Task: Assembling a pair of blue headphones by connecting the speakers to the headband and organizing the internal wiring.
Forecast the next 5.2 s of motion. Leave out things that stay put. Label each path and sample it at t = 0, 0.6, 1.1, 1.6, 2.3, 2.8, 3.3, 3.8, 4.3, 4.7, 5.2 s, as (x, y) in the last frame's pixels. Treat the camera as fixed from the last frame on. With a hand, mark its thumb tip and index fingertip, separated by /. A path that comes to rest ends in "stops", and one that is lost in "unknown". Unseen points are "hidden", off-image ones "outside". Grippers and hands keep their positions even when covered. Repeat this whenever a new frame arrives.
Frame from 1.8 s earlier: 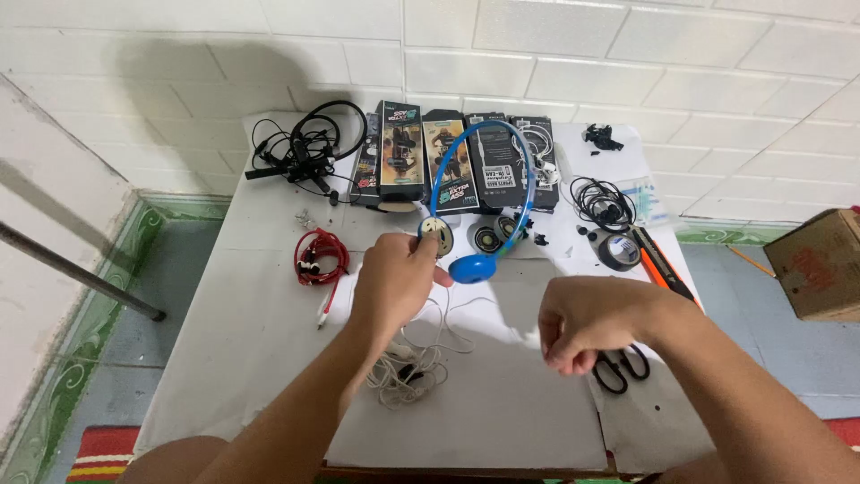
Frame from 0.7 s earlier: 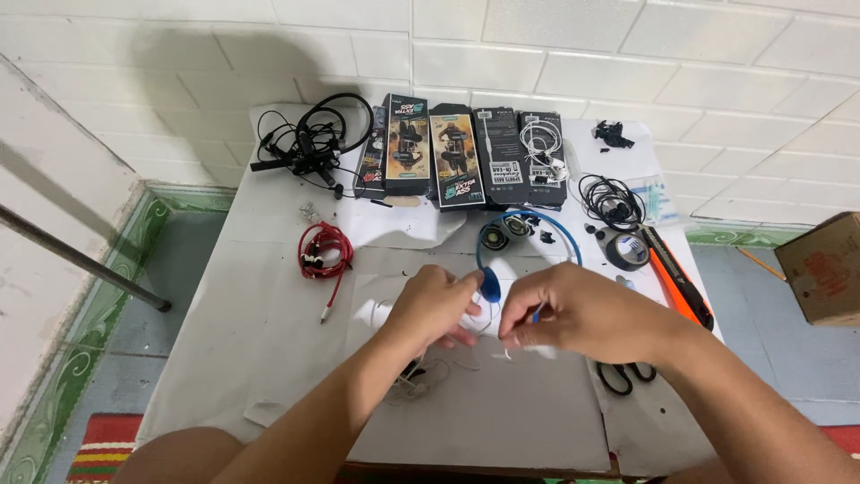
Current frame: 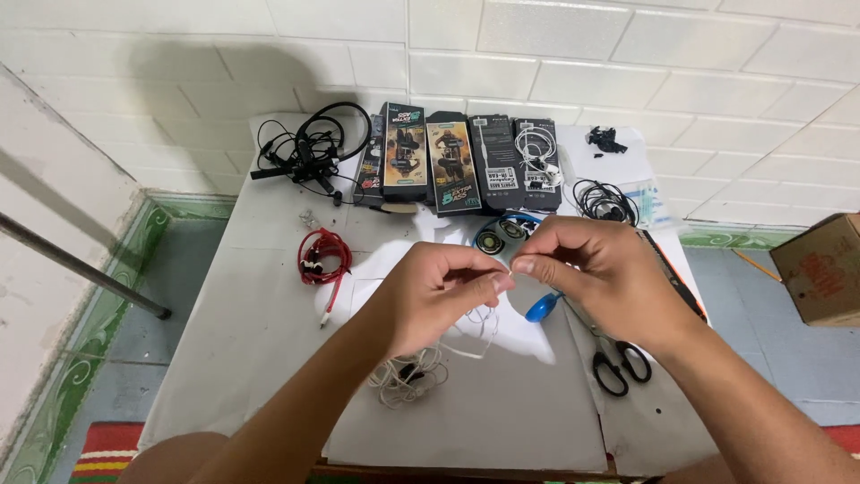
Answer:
left hand: (495, 289)/(506, 287) (489, 288)/(499, 284) (489, 281)/(492, 286) (491, 280)/(495, 279) (492, 279)/(501, 272) (493, 264)/(501, 257) (486, 261)/(493, 259) (481, 263)/(492, 253) (483, 283)/(491, 269) stops
right hand: (523, 272)/(525, 278) (519, 253)/(536, 297) (523, 278)/(504, 245) (519, 269)/(507, 269) (522, 263)/(523, 267) (517, 262)/(509, 257) (506, 267)/(502, 257) (519, 254)/(504, 226) (505, 281)/(492, 261) (507, 279)/(492, 251) (509, 277)/(502, 268)

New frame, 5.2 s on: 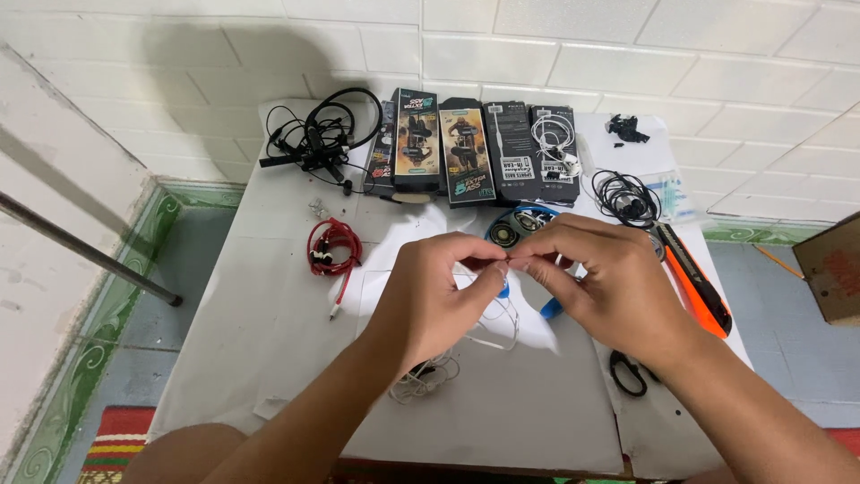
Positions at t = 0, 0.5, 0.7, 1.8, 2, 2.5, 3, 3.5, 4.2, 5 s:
blue headphones: (540, 258) (540, 258) (540, 258) (540, 258) (540, 258) (540, 258) (540, 258) (548, 266) (608, 38) (536, 305)
thin white wire: (500, 313) (492, 307) (493, 303) (496, 302) (498, 304) (503, 314) (540, 322) (526, 306) (503, 298) (514, 317)
left hand: (498, 277)/(503, 267) (502, 266)/(507, 267) (503, 267)/(508, 267) (507, 270)/(507, 270) (506, 268)/(506, 269) (493, 245)/(504, 266) (515, 287)/(511, 254) (516, 279)/(502, 264) (511, 217)/(469, 169) (532, 291)/(548, 213)
right hand: (525, 271)/(518, 262) (531, 258)/(527, 252) (534, 258)/(523, 259) (531, 246)/(532, 264) (528, 256)/(532, 263) (585, 252)/(594, 282) (593, 230)/(597, 266) (666, 207)/(650, 179) (622, 200)/(590, 200) (545, 276)/(535, 268)

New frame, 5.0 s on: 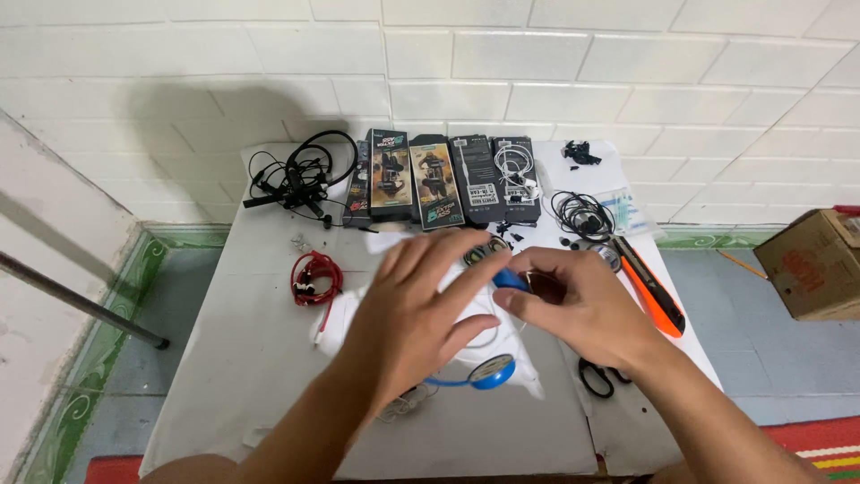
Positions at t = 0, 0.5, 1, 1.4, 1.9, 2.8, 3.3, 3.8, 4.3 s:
blue headphones: (470, 329) (459, 366) (369, 313) (463, 363) (435, 381) (440, 361) (450, 322) (454, 326) (460, 333)
thin white wire: (481, 342) (487, 361) (501, 277) (524, 293) (476, 365) (472, 359) (473, 345) (479, 344) (482, 347)
left hand: (494, 316)/(500, 248) (463, 291)/(483, 252) (471, 281)/(467, 251) (462, 329)/(446, 283) (460, 304)/(469, 299) (457, 285)/(465, 275) (455, 265)/(457, 282) (458, 264)/(444, 293) (462, 276)/(451, 304)
right hand: (505, 302)/(498, 296) (535, 260)/(515, 233) (521, 257)/(518, 249) (514, 266)/(518, 239) (508, 299)/(499, 264) (507, 266)/(505, 227) (518, 237)/(521, 204) (527, 234)/(527, 206) (529, 250)/(530, 219)

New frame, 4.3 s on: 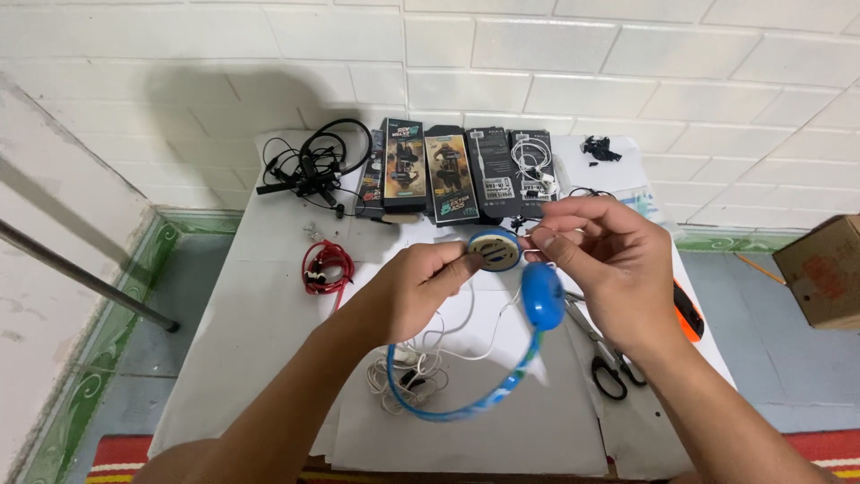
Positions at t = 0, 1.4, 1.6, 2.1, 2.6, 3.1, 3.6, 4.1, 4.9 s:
blue headphones: (474, 325) (485, 321) (487, 322) (498, 326) (518, 347) (530, 322) (524, 310) (521, 300) (519, 315)
thin white wire: (492, 339) (482, 311) (477, 301) (495, 283) (512, 310) (499, 282) (497, 281) (491, 286) (499, 286)
left hand: (473, 266)/(460, 295) (475, 253)/(492, 267) (467, 269)/(496, 247) (475, 259)/(487, 240) (477, 286)/(500, 268) (452, 253)/(479, 276) (454, 258)/(473, 287) (452, 253)/(475, 281) (463, 256)/(476, 251)
right hand: (543, 241)/(546, 209) (552, 226)/(553, 201) (540, 236)/(547, 204) (542, 233)/(502, 203) (535, 305)/(495, 248) (541, 247)/(530, 210) (521, 235)/(512, 238) (560, 220)/(555, 219) (517, 241)/(510, 238)

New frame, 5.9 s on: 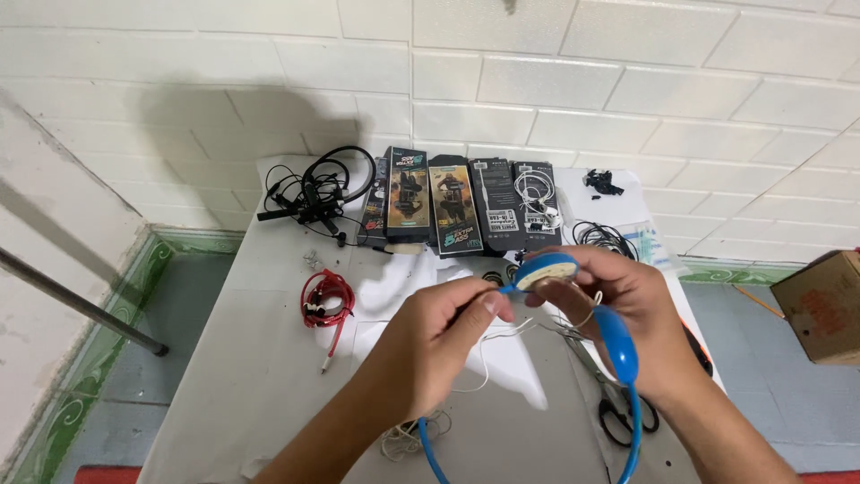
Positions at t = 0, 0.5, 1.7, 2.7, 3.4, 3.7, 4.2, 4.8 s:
blue headphones: (528, 370) (497, 278) (498, 239) (525, 231) (505, 251) (510, 205) (489, 218) (519, 208)
thin white wire: (500, 336) (540, 346) stops
left hand: (492, 307)/(516, 327) (473, 295)/(483, 285) (518, 325)/(512, 318) (497, 331)/(515, 301) (472, 281)/(478, 253) (496, 305)/(507, 275) (448, 259)/(474, 270) (465, 290)/(476, 245)
right hand: (544, 292)/(531, 264) (564, 337)/(550, 316) (570, 281)/(547, 256) (634, 254)/(595, 216) (558, 311)/(555, 240) (537, 314)/(511, 264) (521, 312)/(502, 281) (526, 324)/(516, 259)

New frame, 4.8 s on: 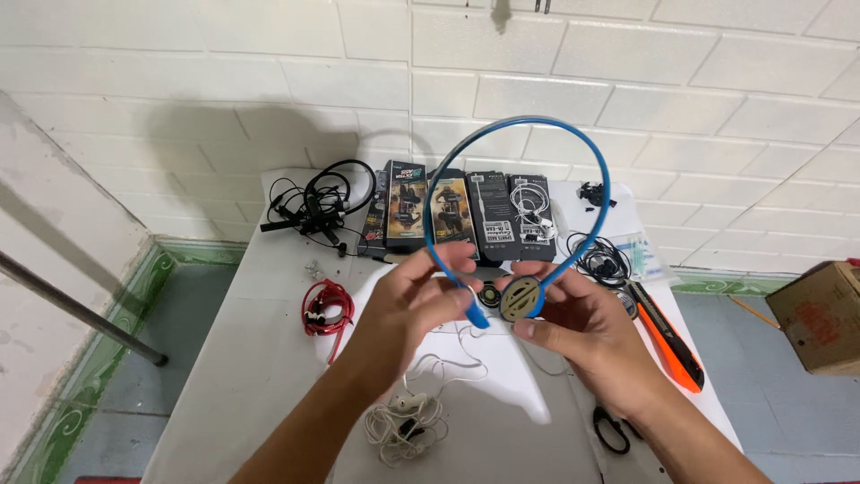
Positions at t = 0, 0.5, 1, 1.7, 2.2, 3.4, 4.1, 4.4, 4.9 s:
blue headphones: (516, 222) (496, 236) (503, 339) (457, 379) (493, 383) (497, 368) (500, 342) (467, 355) (460, 313)
left hand: (463, 301)/(474, 257) (483, 370)/(498, 285) (490, 313)/(485, 267) (472, 301)/(483, 285) (488, 355)/(506, 321) (447, 303)/(445, 298) (472, 304)/(475, 312) (471, 286)/(470, 295) (490, 346)/(503, 363)
right hand: (523, 335)/(514, 271) (545, 320)/(513, 274) (550, 307)/(511, 294) (529, 318)/(496, 297) (534, 322)/(485, 297) (510, 305)/(475, 366) (517, 295)/(493, 348) (515, 309)/(482, 318) (537, 309)/(524, 251)

